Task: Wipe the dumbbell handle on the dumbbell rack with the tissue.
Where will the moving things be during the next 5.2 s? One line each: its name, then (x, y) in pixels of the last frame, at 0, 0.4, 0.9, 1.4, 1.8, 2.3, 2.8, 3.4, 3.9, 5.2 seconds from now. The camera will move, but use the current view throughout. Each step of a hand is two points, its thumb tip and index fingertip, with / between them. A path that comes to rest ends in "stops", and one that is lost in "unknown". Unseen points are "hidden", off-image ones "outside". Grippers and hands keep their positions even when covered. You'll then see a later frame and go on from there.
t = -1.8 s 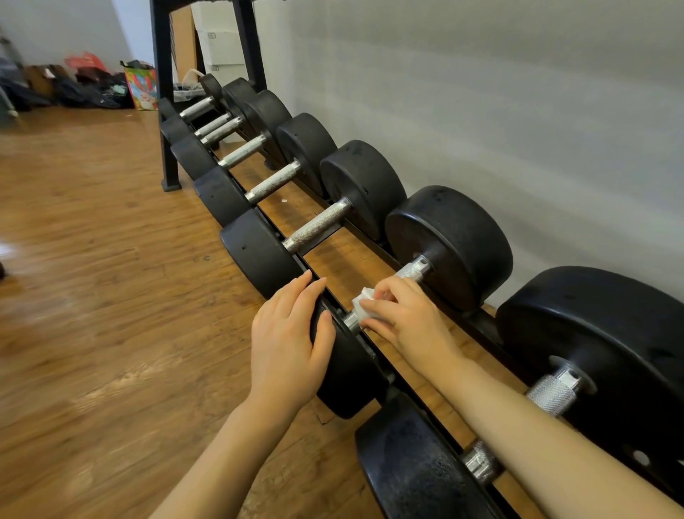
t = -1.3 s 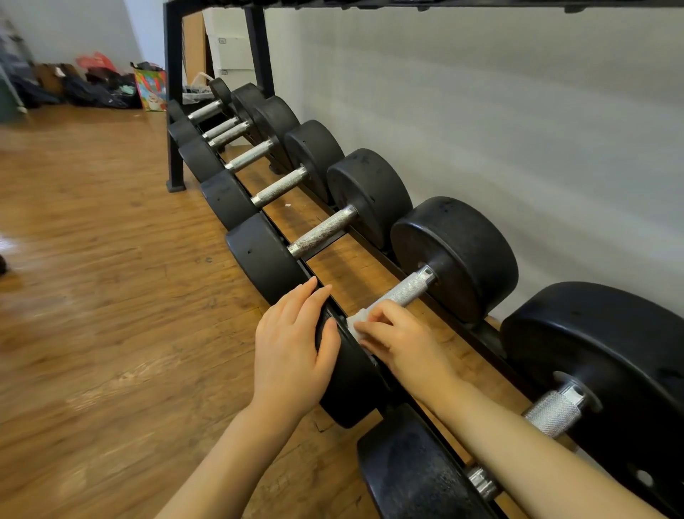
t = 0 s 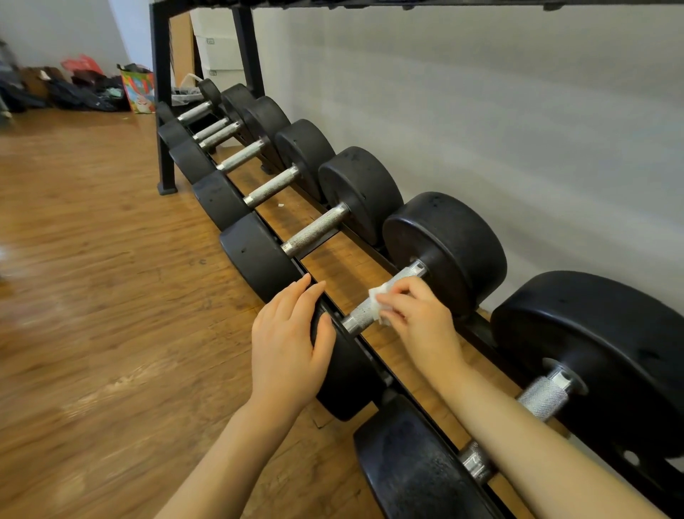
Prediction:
small white tissue: (378, 301) (378, 301) (376, 294) (319, 238) (312, 232) (326, 219) (333, 215) (331, 215) (329, 216) (323, 216)
left hand: (323, 310)/(321, 282) (324, 311)/(322, 282) (313, 298)/(310, 271) (259, 220)/(255, 206) (268, 220)/(269, 216) (265, 223)/(269, 219) (267, 229)/(269, 221) (262, 218)/(269, 220) stops
right hand: (383, 308)/(378, 301) (385, 312)/(375, 290) (383, 306)/(374, 283) (325, 238)/(318, 226) (315, 233)/(314, 224) (329, 226)/(330, 221) (338, 236)/(338, 209) (327, 227)/(335, 214) (319, 235)/(331, 212) (308, 233)/(329, 212)

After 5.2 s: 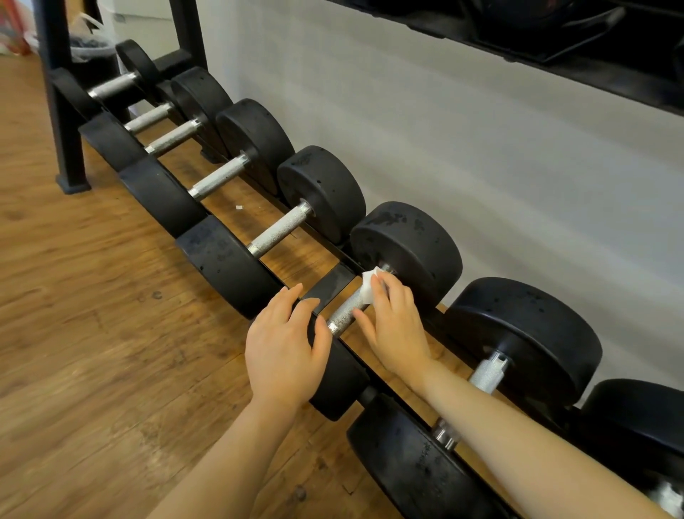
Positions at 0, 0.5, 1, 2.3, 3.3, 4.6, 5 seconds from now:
small white tissue: (369, 285) (373, 280) (366, 283) (362, 291) (352, 303) (357, 293) (366, 286)
right hand: (356, 309)/(373, 276) (352, 301)/(360, 270) (361, 287)/(365, 263) (371, 295)/(361, 271) (362, 298)/(350, 280) (368, 313)/(363, 281) (377, 308)/(373, 274)

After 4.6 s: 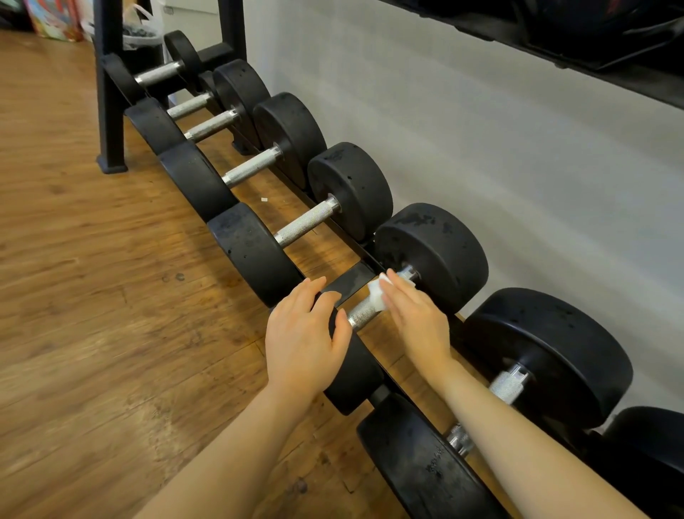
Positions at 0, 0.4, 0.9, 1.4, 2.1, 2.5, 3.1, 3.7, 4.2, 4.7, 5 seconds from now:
small white tissue: (377, 292) (387, 285) (386, 288) (385, 288) (390, 283) (392, 285) (375, 299) (389, 300) stops
right hand: (386, 313)/(384, 280) (395, 309)/(395, 275) (393, 301)/(395, 278) (391, 301)/(392, 286) (397, 292)/(396, 281) (400, 292)/(398, 282) (382, 311)/(380, 300) (392, 305)/(390, 293) (387, 305)/(386, 292) (394, 302)/(391, 290) (390, 308)/(388, 297)

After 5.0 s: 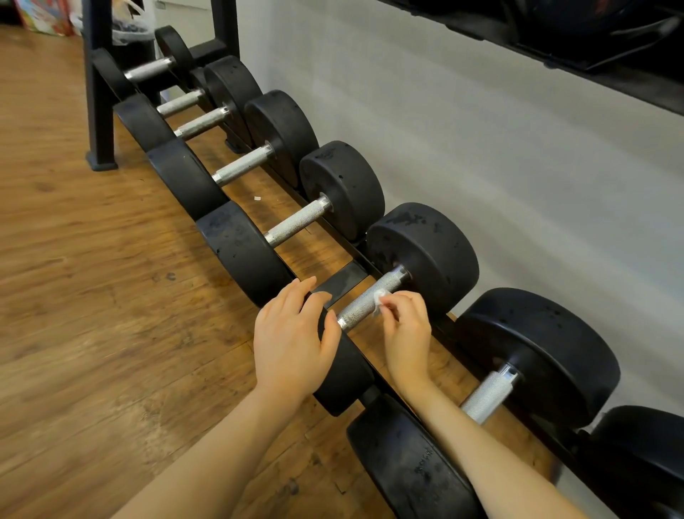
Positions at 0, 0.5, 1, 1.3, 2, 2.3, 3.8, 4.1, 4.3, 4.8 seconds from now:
small white tissue: (379, 300) (382, 298) (350, 315) (355, 312) (346, 323) (360, 312) (344, 311) (346, 307) (338, 314) (368, 301)
left hand: (327, 309)/(326, 299) (328, 308)/(324, 298) (327, 307)/(324, 297) (328, 308)/(325, 298) (328, 307)/(325, 297) (325, 323)/(317, 290) (314, 347)/(310, 302) stops
right hand: (381, 308)/(379, 297) (381, 303)/(378, 294) (353, 328)/(348, 310) (359, 320)/(357, 300) (350, 334)/(343, 313) (364, 320)/(360, 299) (350, 311)/(340, 296) (354, 310)/(345, 294) (351, 331)/(335, 306) (363, 319)/(360, 295)

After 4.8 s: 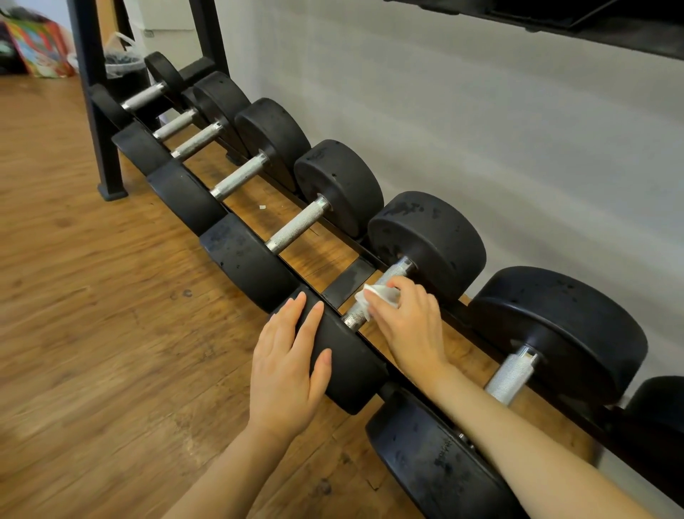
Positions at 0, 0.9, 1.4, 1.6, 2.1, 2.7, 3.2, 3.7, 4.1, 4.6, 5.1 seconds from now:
small white tissue: (375, 296) (354, 313) (364, 309) (355, 319) (357, 317) (372, 293) (358, 303) (359, 290) (320, 244) (305, 160) (272, 145)
left hand: (322, 345)/(312, 301) (322, 348)/(314, 304) (322, 346)/(314, 305) (323, 346)/(314, 305) (323, 345)/(314, 305) (323, 345)/(314, 304) (323, 345)/(314, 305) (325, 345)/(317, 304) (233, 283)/(227, 254) (199, 141)/(189, 117) (153, 82)/(155, 85)
right hand: (373, 315)/(366, 291) (359, 324)/(355, 313) (369, 316)/(366, 307) (357, 326)/(356, 319) (365, 321)/(362, 313) (378, 307)/(373, 293) (365, 317)/(361, 300) (370, 303)/(365, 288) (327, 254)/(324, 240) (312, 164)/(309, 160) (277, 142)/(281, 145)

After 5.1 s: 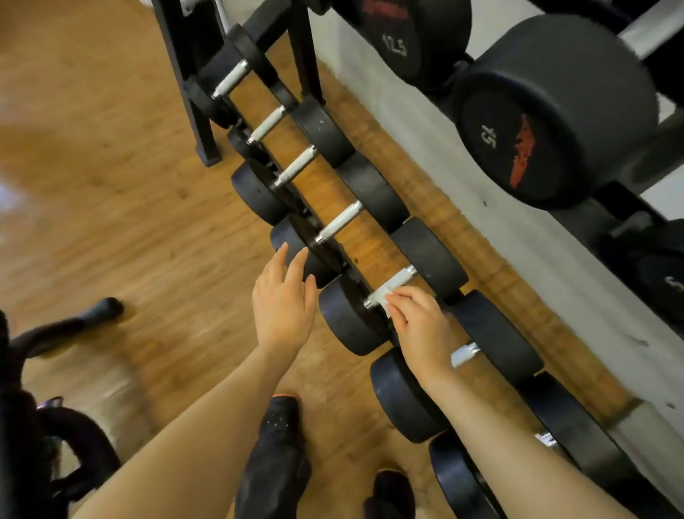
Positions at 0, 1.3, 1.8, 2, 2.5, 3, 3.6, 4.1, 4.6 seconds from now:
small white tissue: (387, 300) (387, 264) (387, 262) (390, 266) (397, 277) (399, 272) stops
left hand: (308, 277)/(301, 253) (313, 237)/(310, 222) (314, 240)/(310, 226) (314, 239)/(310, 227) (312, 237)/(309, 228) (312, 237)/(309, 228) (312, 237)/(311, 230) stops
right hand: (392, 304)/(393, 294) (390, 276)/(391, 264) (389, 272)/(392, 261) unknown

